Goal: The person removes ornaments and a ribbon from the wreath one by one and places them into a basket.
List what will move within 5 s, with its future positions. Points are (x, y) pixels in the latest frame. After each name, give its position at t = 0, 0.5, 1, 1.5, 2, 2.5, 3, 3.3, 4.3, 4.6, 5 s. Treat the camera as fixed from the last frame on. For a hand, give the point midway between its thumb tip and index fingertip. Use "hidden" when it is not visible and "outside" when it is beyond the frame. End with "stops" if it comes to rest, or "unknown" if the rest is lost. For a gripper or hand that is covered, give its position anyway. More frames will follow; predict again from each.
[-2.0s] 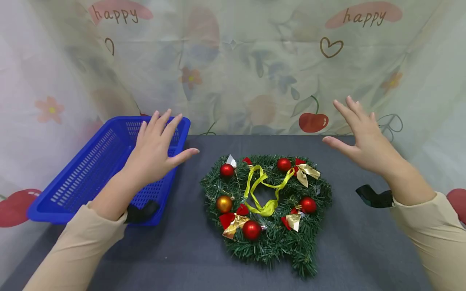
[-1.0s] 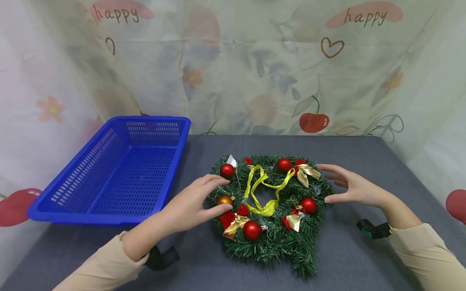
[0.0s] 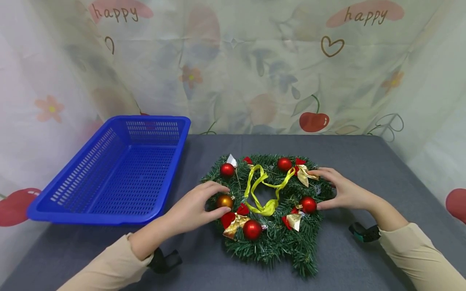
gold ball ornament: (224, 203) (225, 203) (223, 203) (216, 200) (212, 197) (210, 196) (209, 194) (209, 194) (216, 189) (223, 187) (233, 189)
left hand: (230, 199) (230, 201) (228, 200) (223, 198) (219, 195) (217, 194) (216, 193) (216, 192) (223, 189) (229, 187) (238, 188)

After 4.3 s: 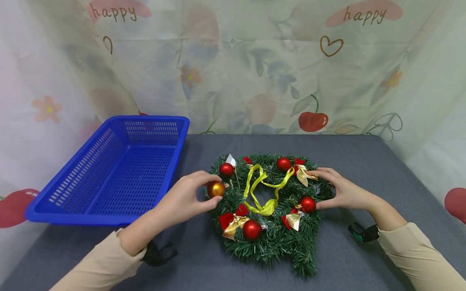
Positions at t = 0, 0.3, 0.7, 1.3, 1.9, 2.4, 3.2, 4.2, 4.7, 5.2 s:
gold ball ornament: (216, 189) (223, 187) (232, 189) (239, 185) (228, 168) (223, 164) (201, 148) (173, 135) (161, 134) (156, 134)
left hand: (222, 189) (229, 187) (237, 188) (243, 183) (232, 166) (228, 162) (205, 148) (178, 135) (167, 134) (162, 134)

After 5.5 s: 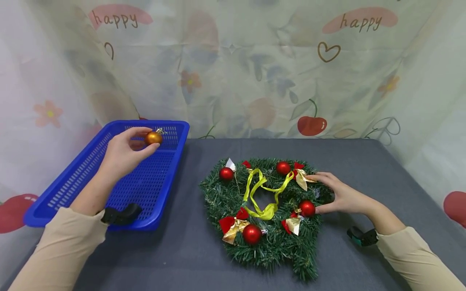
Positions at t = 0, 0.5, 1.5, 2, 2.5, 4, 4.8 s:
gold ball ornament: (154, 139) (150, 141) (151, 149) (154, 163) (158, 169) (163, 178) (163, 178)
left hand: (159, 138) (156, 142) (155, 150) (159, 164) (163, 169) (166, 158) (200, 154)

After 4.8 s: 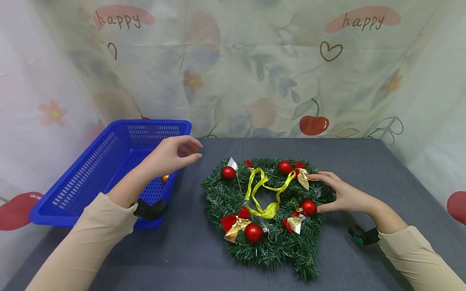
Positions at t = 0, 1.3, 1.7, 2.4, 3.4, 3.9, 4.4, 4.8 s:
red ball ornament: (228, 174) (228, 174) (229, 172) (227, 172) (220, 167) (214, 164) (211, 164) (208, 160)
left hand: (202, 153) (233, 168) (233, 167) (231, 171) (223, 165) (217, 163) (214, 162) (211, 158)

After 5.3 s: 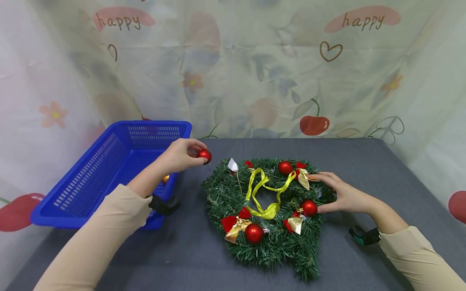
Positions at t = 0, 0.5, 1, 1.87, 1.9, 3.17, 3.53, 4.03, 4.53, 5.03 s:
red ball ornament: (204, 156) (198, 150) (189, 149) (176, 145) (175, 145) (159, 145) (158, 148) (157, 151) (161, 156) (161, 162)
left hand: (207, 155) (202, 149) (192, 146) (180, 143) (179, 143) (163, 143) (161, 145) (162, 149) (164, 154) (164, 159)

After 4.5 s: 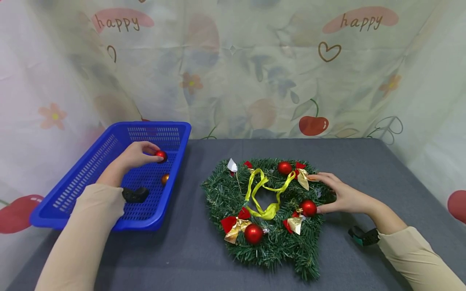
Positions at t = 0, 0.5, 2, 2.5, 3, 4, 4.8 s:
red ball ornament: (160, 157) (161, 163) (161, 174) stops
left hand: (164, 155) (163, 160) (164, 160) (182, 150) (212, 165) (251, 224) (257, 232)

